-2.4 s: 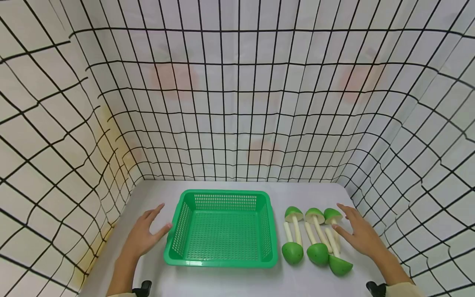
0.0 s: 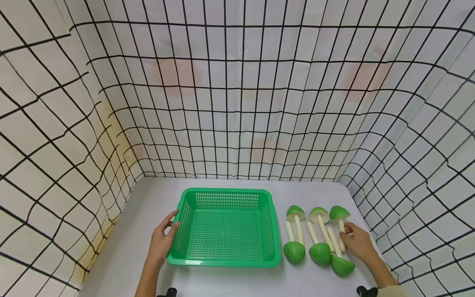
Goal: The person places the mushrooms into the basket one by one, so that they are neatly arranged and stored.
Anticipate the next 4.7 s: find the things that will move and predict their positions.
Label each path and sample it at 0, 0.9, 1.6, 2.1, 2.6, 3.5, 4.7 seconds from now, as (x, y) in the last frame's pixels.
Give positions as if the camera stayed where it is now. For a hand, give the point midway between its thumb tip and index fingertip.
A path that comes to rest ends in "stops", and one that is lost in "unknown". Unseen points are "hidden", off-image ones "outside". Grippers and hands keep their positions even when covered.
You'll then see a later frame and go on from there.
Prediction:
green-capped mushroom with white stem: (341, 223) (332, 211) (320, 206) (307, 205) (296, 205) (274, 206) (247, 207)
right hand: (344, 227) (335, 216) (322, 210) (309, 209) (298, 209) (276, 211) (249, 211)

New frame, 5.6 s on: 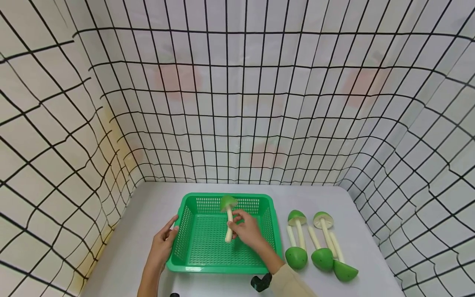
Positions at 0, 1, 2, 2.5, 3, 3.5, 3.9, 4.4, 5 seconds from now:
green-capped mushroom with white stem: (229, 214) (209, 218) (199, 227) stops
right hand: (232, 217) (210, 222) (201, 231) (200, 234) (201, 234) (203, 231) (210, 229) (220, 227) (236, 225)

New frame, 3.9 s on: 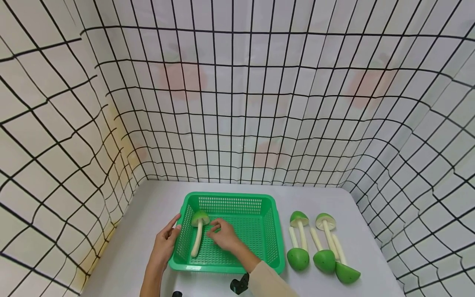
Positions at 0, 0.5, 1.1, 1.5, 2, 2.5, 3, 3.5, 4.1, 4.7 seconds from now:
right hand: (212, 228) (222, 227) (238, 224) (249, 221) (273, 216) (292, 216) (314, 218) (324, 218) (333, 222) (342, 233)

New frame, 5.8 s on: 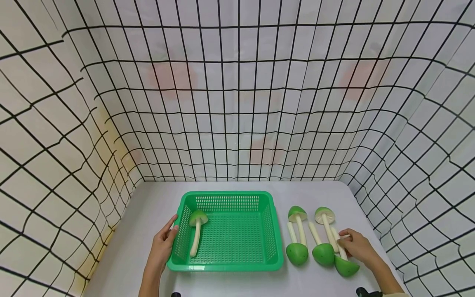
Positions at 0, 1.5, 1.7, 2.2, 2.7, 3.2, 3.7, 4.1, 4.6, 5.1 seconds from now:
green-capped mushroom with white stem: (344, 256) (332, 238) (328, 235) (313, 229) (291, 223) (275, 223) (267, 222) (253, 224) (240, 228) (229, 234)
right hand: (340, 236) (333, 217) (328, 215) (313, 208) (293, 203) (278, 202) (268, 202) (256, 204) (242, 208) (233, 214)

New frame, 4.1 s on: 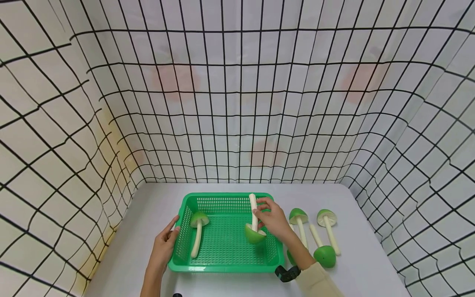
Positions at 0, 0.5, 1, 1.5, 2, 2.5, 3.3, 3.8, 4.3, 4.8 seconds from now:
green-capped mushroom with white stem: (255, 225) (241, 229) (231, 235) (220, 238) (216, 243) (212, 246) (206, 247) stops
right hand: (257, 205) (244, 209) (234, 215) (224, 219) (219, 224) (216, 227) (211, 229) (210, 235) (214, 232) (226, 229)

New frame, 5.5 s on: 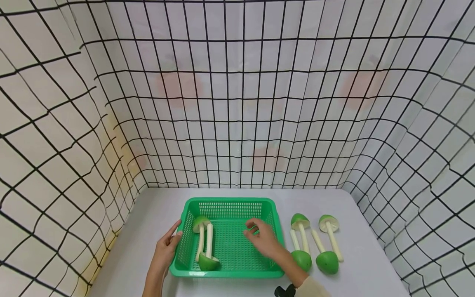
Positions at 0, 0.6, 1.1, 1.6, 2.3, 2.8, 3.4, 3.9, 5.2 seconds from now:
right hand: (248, 227) (274, 218) (293, 217) (311, 217) (332, 223) (338, 228) (341, 233) (342, 238) (337, 242)

